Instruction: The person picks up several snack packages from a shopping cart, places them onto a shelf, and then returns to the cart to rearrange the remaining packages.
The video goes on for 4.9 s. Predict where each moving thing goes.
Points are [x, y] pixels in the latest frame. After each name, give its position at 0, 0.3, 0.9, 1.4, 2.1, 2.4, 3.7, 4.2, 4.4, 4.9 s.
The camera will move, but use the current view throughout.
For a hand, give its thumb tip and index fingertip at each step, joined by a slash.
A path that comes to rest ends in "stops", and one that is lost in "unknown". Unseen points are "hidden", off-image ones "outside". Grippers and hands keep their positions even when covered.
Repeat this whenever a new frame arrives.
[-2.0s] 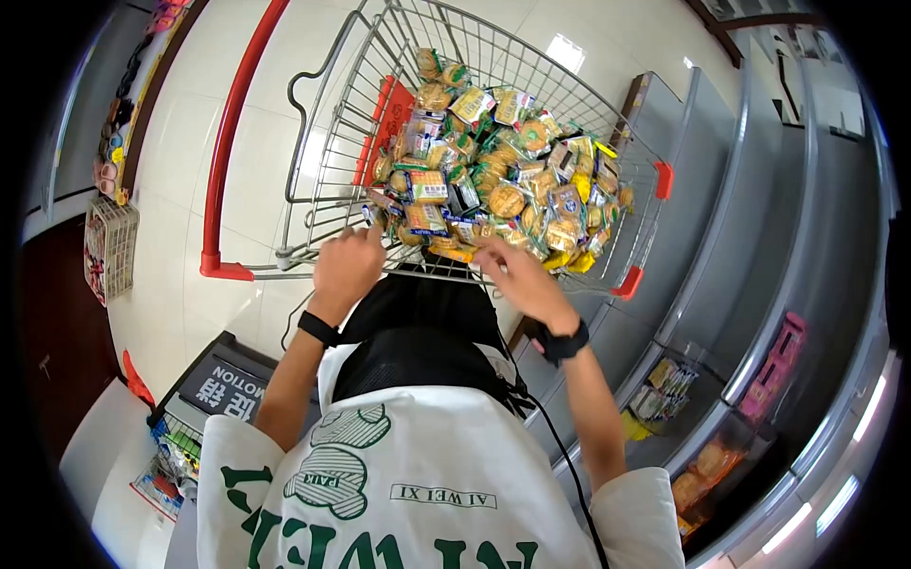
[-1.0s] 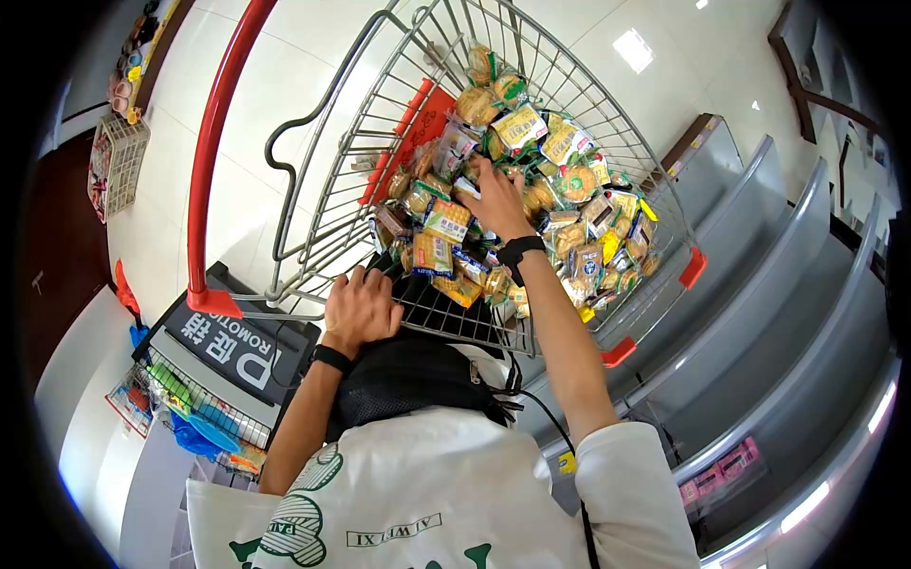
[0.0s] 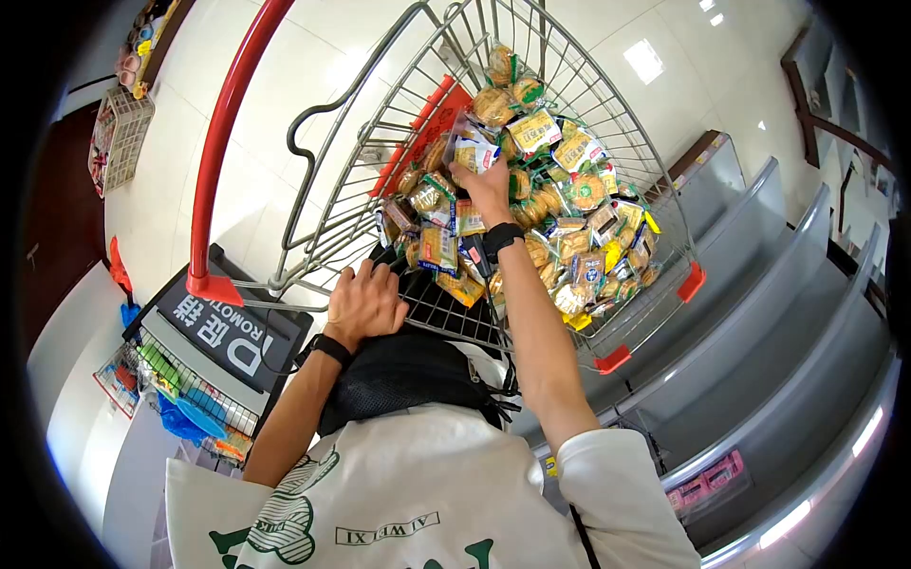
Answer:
bunch of yellow-and-white cracker packets: [474, 151] [478, 151] [501, 237] [450, 247] [409, 253] [392, 259] [401, 267] [372, 288] [369, 284] [369, 281]
yellow-and-white cracker packet: [578, 149] [578, 149] [578, 149] [578, 149] [577, 148] [565, 134] hidden hidden hidden hidden
yellow-and-white cracker packet: [534, 132] [534, 132] [534, 132] [534, 132] [534, 132] [534, 132] [403, 261] [361, 290] [358, 283] [356, 277]
left hand: [399, 297]/[383, 286] [396, 298]/[385, 285] [427, 253]/[408, 224] [433, 234]/[429, 225] [418, 248]/[407, 228] [400, 252]/[391, 233] [369, 251]/[378, 237] [365, 298]/[375, 272] [361, 297]/[372, 270] [356, 287]/[372, 265]
right hand: [450, 159]/[491, 144] [455, 157]/[493, 143] [504, 242]/[515, 198] [445, 260]/[439, 232] [575, 142]/[614, 145] [569, 128]/[619, 147] [412, 280]/[415, 222] [509, 222]/[516, 225] [498, 224]/[506, 220] [536, 228]/[533, 216]

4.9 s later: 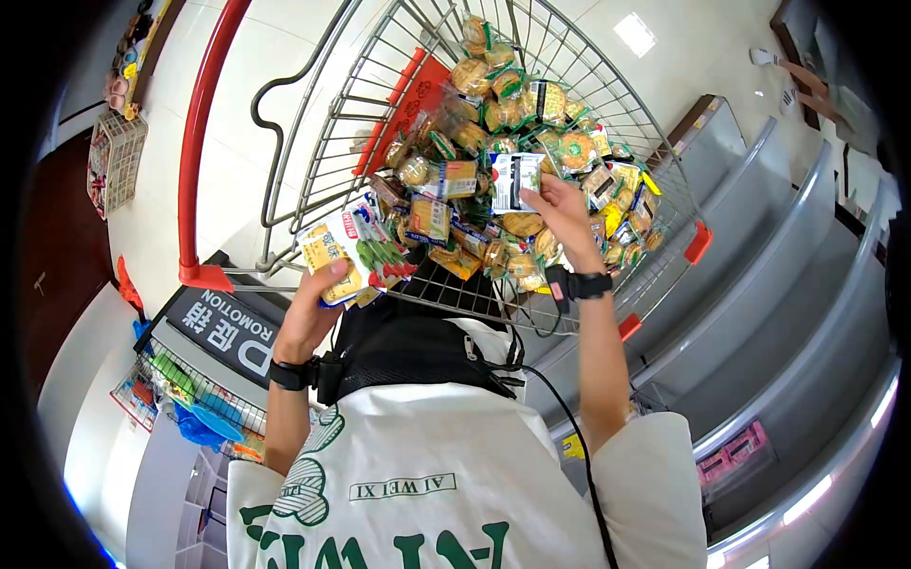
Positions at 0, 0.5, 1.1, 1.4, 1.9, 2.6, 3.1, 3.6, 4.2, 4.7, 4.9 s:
bunch of yellow-and-white cracker packets: [352, 253] [358, 258] [386, 268] [390, 278] [415, 312] [467, 447] [533, 435] [594, 448] [592, 457] [583, 447] [584, 443]
yellow-and-white cracker packet: [515, 184] [414, 246] [416, 269] [424, 280] hidden hidden hidden hidden hidden hidden hidden
clear bin of yellow packets: hidden hidden hidden hidden hidden [578, 465] [578, 465] [568, 450] [531, 471] [543, 480] [543, 480]
clear bin of cracker packets: hidden hidden hidden hidden hidden [624, 439] [624, 439] [624, 439] [624, 439] [624, 421] [610, 421]
left hand: [337, 258]/[355, 238] [365, 268]/[376, 237] [385, 275]/[360, 244] [391, 291]/[363, 250] [411, 349]/[413, 298] [460, 445]/[482, 398] [549, 436]/[555, 418] [616, 449]/[613, 438] [618, 457]/[612, 450] [607, 451]/[603, 434] [608, 448]/[606, 429]
right hand: [523, 189]/[521, 179] [451, 264]/[426, 268] [416, 275]/[432, 197] [424, 288]/[414, 215] [435, 319]/[461, 234] [484, 486]/[519, 438] [564, 474]/[583, 473] [542, 464]/[543, 464] [516, 484]/[519, 487] [609, 444]/[608, 439] [591, 449]/[590, 443]

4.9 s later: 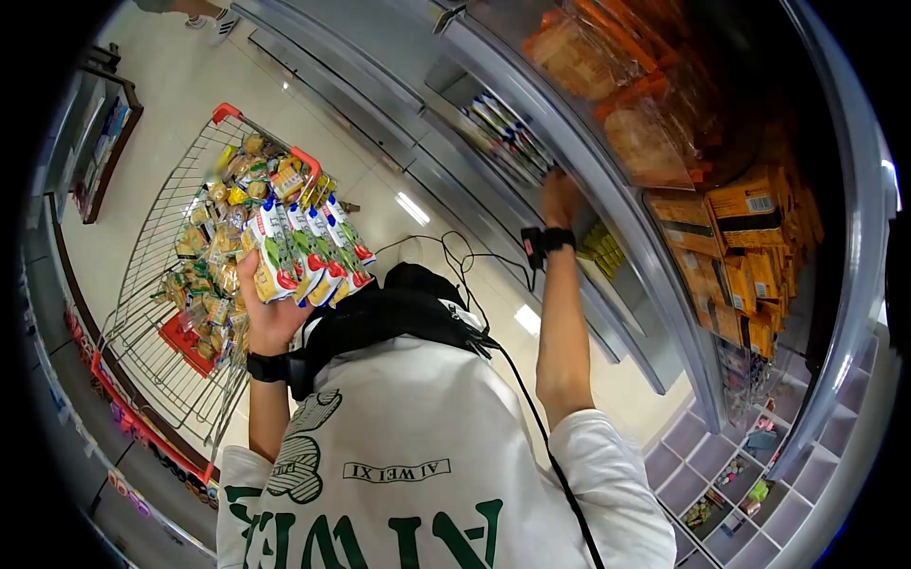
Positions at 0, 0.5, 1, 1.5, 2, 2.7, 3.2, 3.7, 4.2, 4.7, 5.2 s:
bunch of yellow-and-white cracker packets: [306, 253] [351, 232] [380, 229] [400, 220] [425, 226] [533, 284] [551, 288] [521, 259] [450, 235] [421, 234] [412, 228]
clear bin of cracker packets: [498, 132] [524, 169] [527, 160] [527, 160] [527, 160] [535, 148] [535, 152] [521, 145] stops
left hand: [245, 247]/[293, 219] [297, 216]/[346, 200] [344, 213]/[380, 197] [384, 198]/[418, 194] [404, 193]/[424, 215] [486, 172]/[496, 156] [490, 159]/[514, 148] [521, 230]/[505, 214] [441, 216]/[453, 205] [406, 215]/[427, 218] [392, 211]/[415, 210]
right hand: [553, 162]/[557, 161] [581, 203]/[585, 204] [457, 246]/[479, 193] [417, 197]/[440, 182] [435, 217]/[432, 213] [546, 292]/[543, 270] [556, 291]/[559, 278] [546, 272]/[527, 257] [525, 219]/[516, 221] [521, 155]/[524, 132] [502, 167]/[530, 139]

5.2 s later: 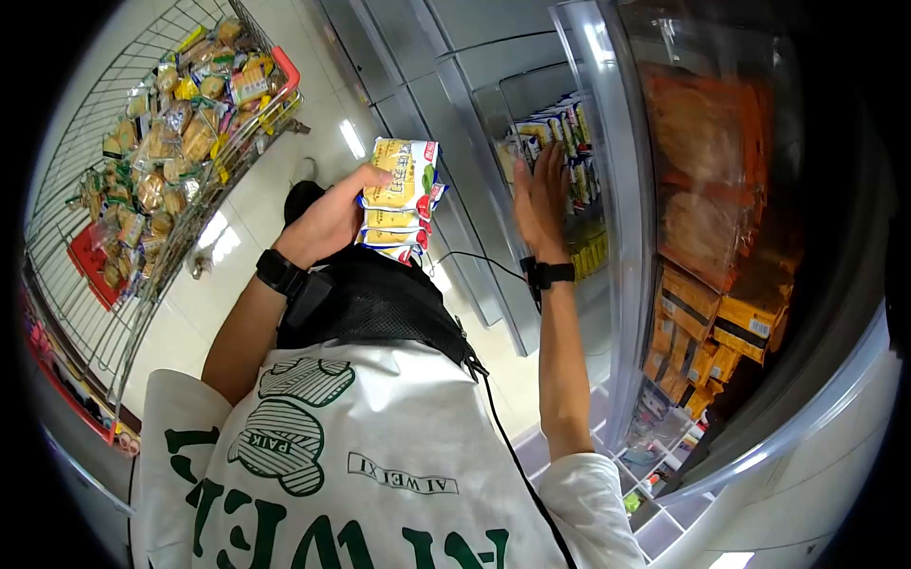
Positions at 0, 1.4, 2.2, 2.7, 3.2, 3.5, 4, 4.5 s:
bunch of yellow-and-white cracker packets: [400, 198] [415, 222] [425, 210] [424, 209] [429, 204] [426, 193] [423, 196] [438, 192]
left hand: [384, 171]/[408, 175] [400, 223]/[402, 186] [412, 198]/[419, 179] [408, 197]/[417, 178] [418, 191]/[423, 174] [415, 174]/[418, 170] [410, 178]/[416, 174] [430, 168]/[435, 170]
right hand: [519, 159]/[552, 139] [563, 103]/[591, 98] [527, 167]/[569, 104] [524, 141]/[553, 103] [546, 121]/[598, 95] [554, 130]/[567, 133] [536, 125]/[557, 117] [554, 138]/[566, 118]

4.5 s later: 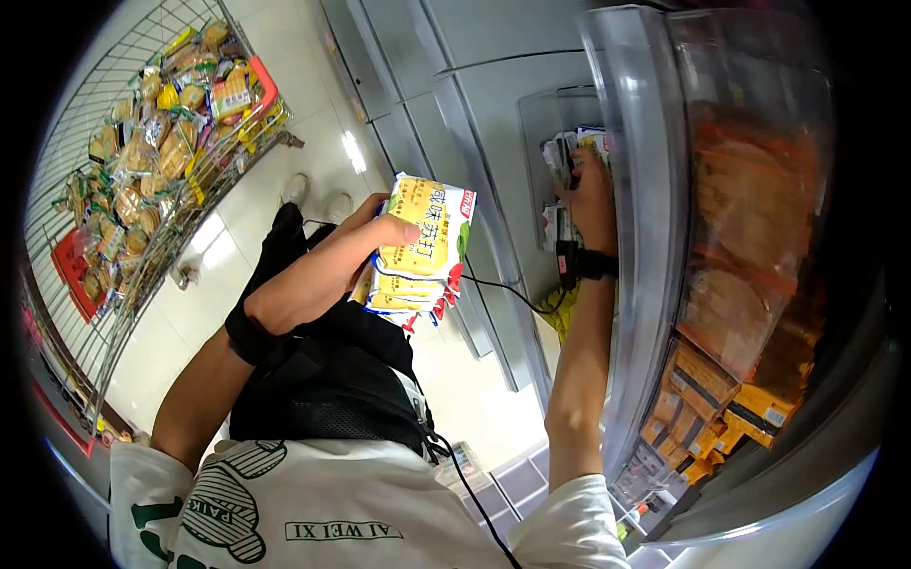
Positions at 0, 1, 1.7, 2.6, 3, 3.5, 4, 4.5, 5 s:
bunch of yellow-and-white cracker packets: [421, 248] [339, 233] [395, 209] [475, 230] [510, 238] [534, 233] [528, 222] [515, 225] [507, 232]
clear bin of cracker packets: [569, 178] [551, 236] [527, 235] stops
left hand: [411, 222]/[421, 216] [317, 202]/[348, 196] [387, 139]/[417, 166] [511, 205]/[487, 210] [547, 228]/[536, 192] [587, 244]/[555, 172] [575, 191]/[564, 190] [556, 187]/[521, 186] [551, 208]/[525, 208]
right hand: [562, 174]/[578, 153] [515, 270]/[519, 249] [493, 239]/[513, 197] [517, 217]/[542, 185] [531, 218]/[534, 209] [598, 250]/[556, 208] [566, 236]/[520, 205] [506, 279]/[554, 210] [495, 273]/[534, 222]

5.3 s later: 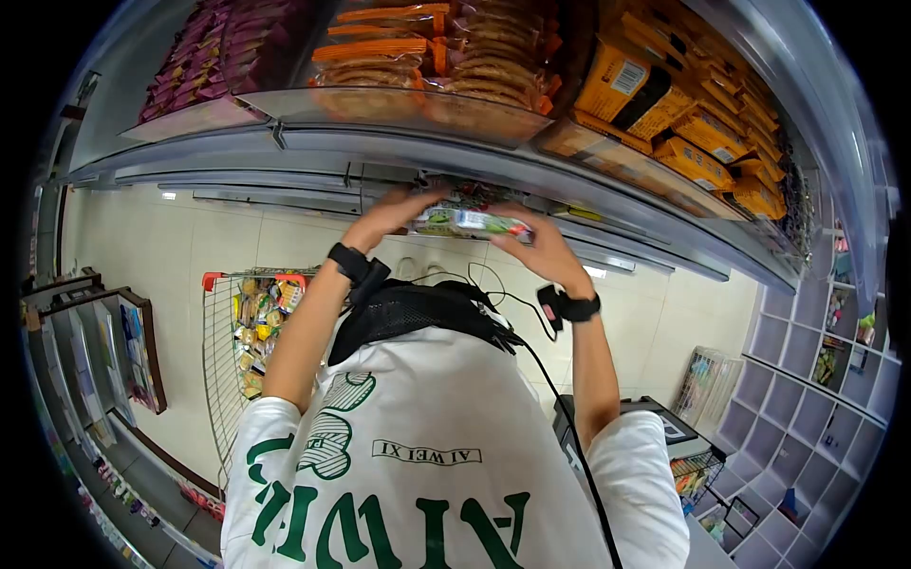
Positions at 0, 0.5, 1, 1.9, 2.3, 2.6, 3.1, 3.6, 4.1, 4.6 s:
bunch of yellow-and-white cracker packets: [433, 218] [452, 227] [439, 219] [442, 211] stops
clear bin of cracker packets: [450, 203] [450, 203] [450, 203] [450, 203] [450, 203] [450, 203] [454, 197] [452, 186] [447, 179] [443, 175]
left hand: [444, 190]/[437, 189] [472, 218]/[410, 177] [438, 195]/[434, 189] [454, 233]/[410, 178] [456, 224]/[413, 186] [445, 217]/[407, 190] [431, 239]/[405, 188] [430, 240]/[403, 185] [423, 236]/[400, 185] [415, 236]/[406, 191]
right hand: [493, 240]/[486, 211] [470, 263]/[470, 243] [446, 257]/[455, 234] [486, 276]/[495, 262] [490, 253]/[501, 235] [503, 225]/[505, 199] [506, 236]/[495, 212] [492, 228]/[495, 212] [474, 227]/[487, 204] [504, 226]/[494, 200]

